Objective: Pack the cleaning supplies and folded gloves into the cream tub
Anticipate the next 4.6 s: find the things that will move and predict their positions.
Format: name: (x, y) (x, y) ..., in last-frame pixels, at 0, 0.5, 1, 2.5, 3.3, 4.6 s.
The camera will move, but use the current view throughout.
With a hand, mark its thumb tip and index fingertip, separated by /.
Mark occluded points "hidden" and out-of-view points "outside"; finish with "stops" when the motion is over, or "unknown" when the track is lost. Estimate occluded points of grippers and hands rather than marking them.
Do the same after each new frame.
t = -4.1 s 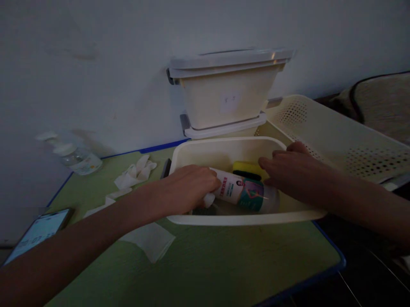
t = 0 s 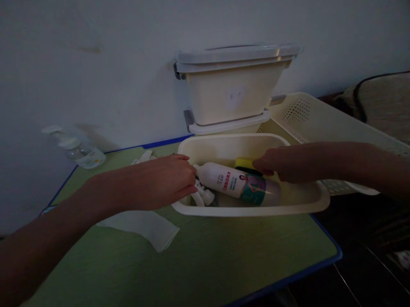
white rubber glove: (138, 223) (138, 223) (138, 223) (117, 225) (99, 254) (150, 237)
right hand: (275, 173)/(266, 182) (268, 162)/(280, 167) (264, 163)/(257, 175) (160, 220)/(159, 226) (166, 237)/(149, 254) unknown

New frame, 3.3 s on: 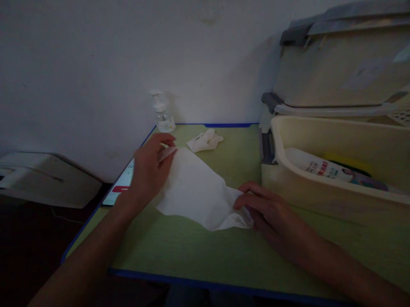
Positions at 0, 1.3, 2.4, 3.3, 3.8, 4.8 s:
white rubber glove: (199, 194) (219, 203) (219, 201) (221, 204) (222, 206) (222, 207)
left hand: (173, 147)/(173, 141) (223, 213)/(224, 183) (222, 211)/(225, 184) (223, 212)/(226, 184) (224, 215)/(227, 186) (222, 216)/(227, 184)

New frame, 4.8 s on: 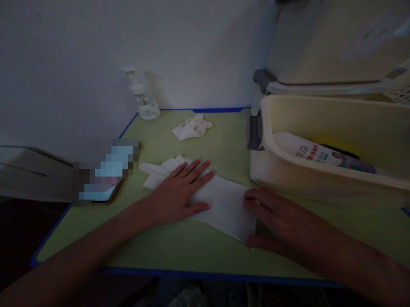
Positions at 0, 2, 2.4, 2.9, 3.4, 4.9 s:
left hand: (208, 205)/(214, 173) (201, 193)/(203, 161) (199, 192)/(204, 165) (202, 200)/(207, 172) (204, 201)/(209, 170) (162, 178)/(150, 177)

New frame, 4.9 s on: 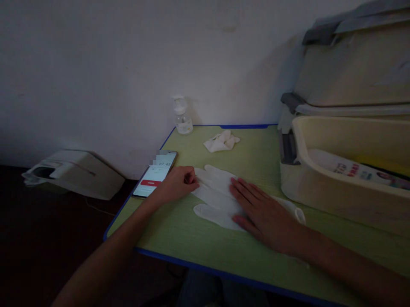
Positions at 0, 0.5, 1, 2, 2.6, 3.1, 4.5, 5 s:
left hand: (197, 185)/(189, 183) (187, 182)/(186, 176) (195, 170)/(192, 170) (197, 164)/(196, 166) (204, 162)/(202, 164) (199, 165)/(195, 167) (184, 184)/(180, 185) (180, 184)/(180, 185)

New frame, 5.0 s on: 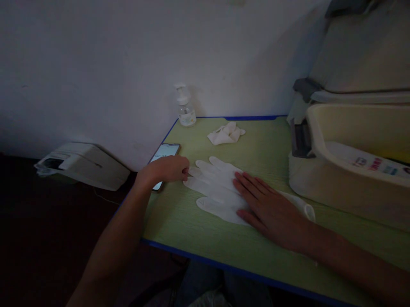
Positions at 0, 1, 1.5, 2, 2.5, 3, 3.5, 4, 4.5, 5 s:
left hand: (182, 177)/(182, 178) (192, 186)/(191, 187) (200, 200)/(195, 204) (197, 197)/(192, 199) (198, 198)/(191, 201) (199, 200)/(193, 200) (200, 198)/(193, 199) (206, 165)/(202, 169) (209, 156)/(206, 159) (207, 157)/(206, 158)

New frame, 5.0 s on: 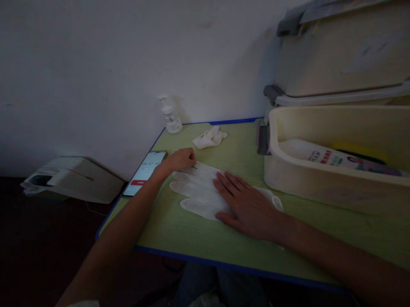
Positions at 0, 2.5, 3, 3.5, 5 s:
white rubber glove: (216, 195) (193, 176) stops
white rubber glove: (209, 137) (233, 201) (215, 206) (196, 212) (242, 196)
left hand: (192, 161)/(192, 162) (220, 160)/(228, 172) unknown
right hand: (216, 215)/(214, 182) (238, 197)/(231, 194) (236, 213)/(221, 214) (242, 193)/(223, 183) (318, 218)/(291, 185)

